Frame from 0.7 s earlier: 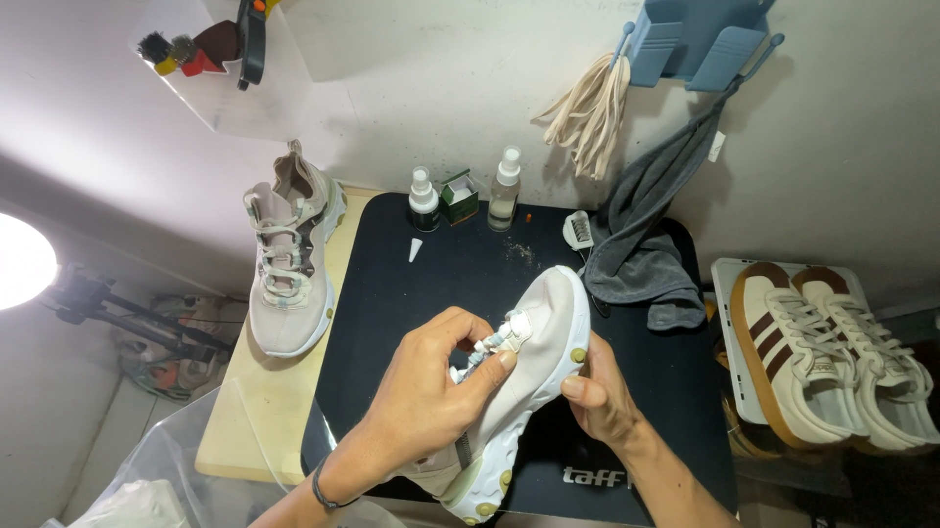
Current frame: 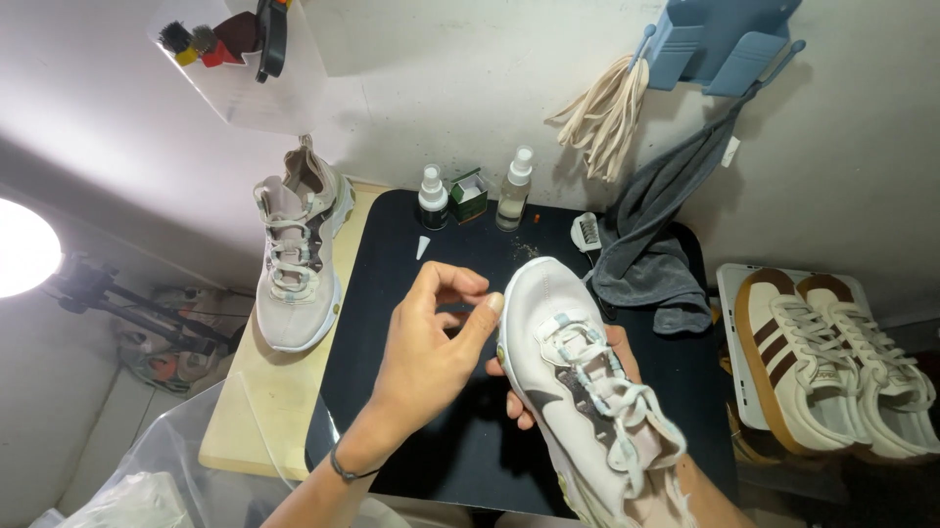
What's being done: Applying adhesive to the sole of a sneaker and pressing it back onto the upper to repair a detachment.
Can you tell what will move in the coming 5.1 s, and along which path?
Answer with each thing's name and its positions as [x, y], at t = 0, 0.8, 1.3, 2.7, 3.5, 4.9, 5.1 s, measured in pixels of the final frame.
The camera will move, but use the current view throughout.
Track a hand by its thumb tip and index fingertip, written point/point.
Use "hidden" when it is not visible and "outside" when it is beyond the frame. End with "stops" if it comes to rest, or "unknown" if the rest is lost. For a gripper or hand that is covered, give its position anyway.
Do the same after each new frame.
white Nike sneaker: [587, 393] [514, 401] [521, 400] [336, 404] [367, 376] [364, 363] [348, 369]
white Nike sneaker: [301, 252] [301, 252] [301, 252] [301, 252] [301, 252] [299, 357] [264, 367]
left hand: [495, 301]/[478, 297] [483, 276]/[505, 303] [503, 282]/[522, 278] [348, 489]/[261, 474] [294, 457]/[325, 431] [328, 393]/[261, 357] [279, 367]/[182, 313]
right hand: [587, 328]/[496, 362] [550, 349]/[532, 348] [543, 350]/[555, 366] [400, 331]/[409, 292] [386, 366]/[403, 305] [344, 483]/[387, 371] [369, 403]/[395, 331]

